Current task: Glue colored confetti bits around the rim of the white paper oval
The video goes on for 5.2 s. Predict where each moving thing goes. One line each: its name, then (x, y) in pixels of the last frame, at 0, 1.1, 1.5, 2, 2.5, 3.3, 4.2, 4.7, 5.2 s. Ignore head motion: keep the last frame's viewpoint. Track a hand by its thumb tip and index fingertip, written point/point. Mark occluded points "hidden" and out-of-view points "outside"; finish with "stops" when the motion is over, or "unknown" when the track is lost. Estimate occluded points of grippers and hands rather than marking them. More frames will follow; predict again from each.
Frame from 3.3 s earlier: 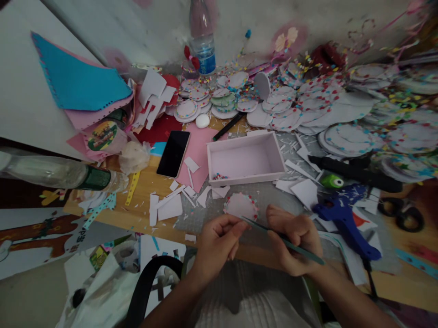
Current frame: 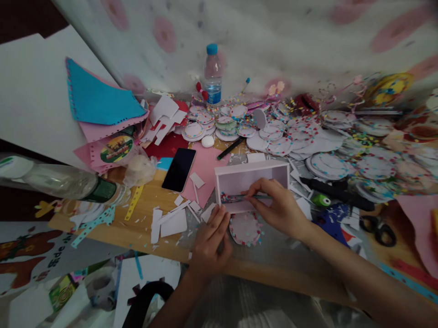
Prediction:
teal tweezers: (252, 196) (279, 196) (308, 226) (300, 247) (317, 251) (306, 247) (307, 248) (260, 270) (246, 257)
white rectangular box: (252, 186) (250, 182) (251, 174) stops
left hand: (223, 235)/(232, 215) (224, 231)/(231, 207) (225, 211)/(231, 192) (242, 229)/(249, 234) (242, 231)/(247, 232) (246, 232)/(253, 238) (248, 232)/(254, 237) (250, 234)/(261, 258) (240, 231)/(251, 254)
right hand: (251, 195)/(251, 198) (270, 196)/(279, 199) (295, 222)/(308, 229) (290, 243)/(303, 254) (307, 246)/(326, 253) (297, 245)/(319, 254) (298, 244)/(326, 256) unknown

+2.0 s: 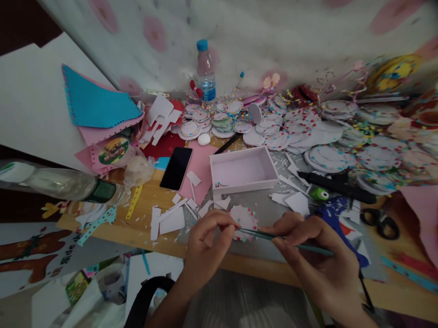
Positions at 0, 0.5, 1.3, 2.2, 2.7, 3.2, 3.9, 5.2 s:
teal tweezers: (286, 241) (302, 245) (292, 242) (293, 242) (248, 265) (236, 252) (214, 247) (222, 235)
tiny red confetti bit: hidden hidden hidden hidden hidden hidden (202, 211) (216, 200)
left hand: (232, 226)/(239, 230) (232, 227)/(237, 228) (236, 229)/(242, 233) (238, 228)/(243, 233) (239, 230)/(250, 253) (229, 228)/(241, 249) (209, 223)/(216, 244) (222, 214)/(224, 233)
right hand: (277, 238)/(289, 248) (293, 241)/(311, 247) (284, 240)/(304, 248) (285, 239)/(311, 250) unknown

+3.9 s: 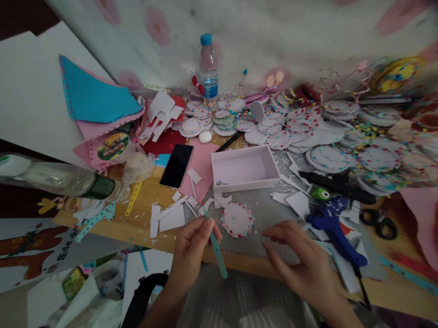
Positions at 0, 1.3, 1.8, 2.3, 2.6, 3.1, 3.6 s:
teal tweezers: (216, 245) (224, 233) (221, 235) (225, 244) (231, 241) (237, 240) (238, 240)
blue hot glue gun: (335, 233) (333, 227) (336, 231) (339, 237) (315, 242) stops
tiny red confetti bit: (204, 209) (218, 198) (217, 198) (232, 213) (238, 219) (244, 221) (245, 222)
left hand: (211, 221)/(218, 242) (224, 212)/(226, 231) (222, 215)/(223, 235) (231, 229)/(225, 257) (235, 236)/(228, 264) (239, 239)/(230, 266) (240, 239)/(230, 266)
right hand: (265, 242)/(263, 238) (325, 229)/(339, 220) unknown

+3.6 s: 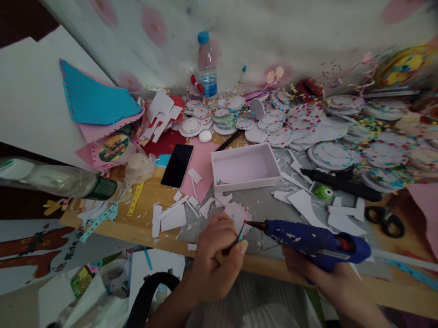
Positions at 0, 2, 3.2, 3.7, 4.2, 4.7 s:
teal tweezers: (238, 240) (220, 257) (285, 224) (274, 226) stops
blue hot glue gun: (315, 243) hidden (329, 229) stops
tiny red confetti bit: (245, 221) (223, 210) (240, 210) (235, 218) stops
left hand: (240, 239)/(230, 266) (223, 225)/(223, 255) (231, 229)/(235, 239) (243, 226)/(247, 235) stops

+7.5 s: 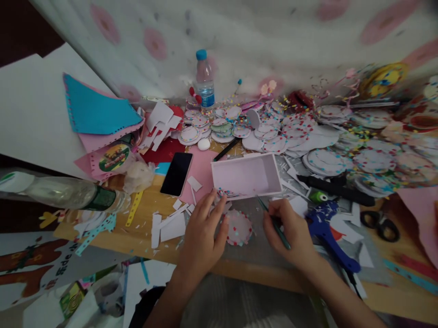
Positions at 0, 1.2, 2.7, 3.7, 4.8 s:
teal tweezers: (275, 224) (294, 204) (271, 196) (278, 245) (287, 231)
left hand: (224, 219)/(227, 197) (225, 229)/(228, 204) (227, 225)/(227, 197) (228, 238)/(236, 241) (236, 241)/(249, 256)
right hand: (266, 217)/(269, 218) (285, 206)/(279, 199) (263, 197)/(271, 197) (270, 248)/(291, 253) (286, 226)/(297, 228)

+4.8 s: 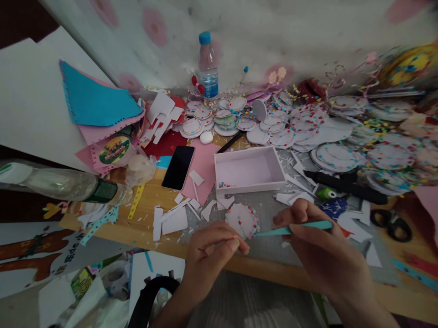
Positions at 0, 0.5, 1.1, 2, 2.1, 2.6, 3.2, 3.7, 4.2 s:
teal tweezers: (293, 230) (288, 233) (286, 247) (296, 241) (296, 241) (299, 243) (286, 279) (252, 309) (247, 278)
left hand: (238, 238)/(252, 253) (236, 229)/(247, 235) (231, 229)/(239, 237) (241, 238)/(251, 263) (245, 242)/(254, 267) (249, 243)/(256, 269) (228, 239)/(221, 272) (238, 251)/(250, 272) (241, 252)/(255, 271)
right hand: (292, 224)/(304, 226) (277, 228)/(290, 233) (271, 242)/(286, 248) (293, 226)/(301, 229) (291, 225)/(300, 226) (292, 228)/(302, 230) (288, 290)/(287, 316) (258, 310)/(245, 302) (252, 299)/outside

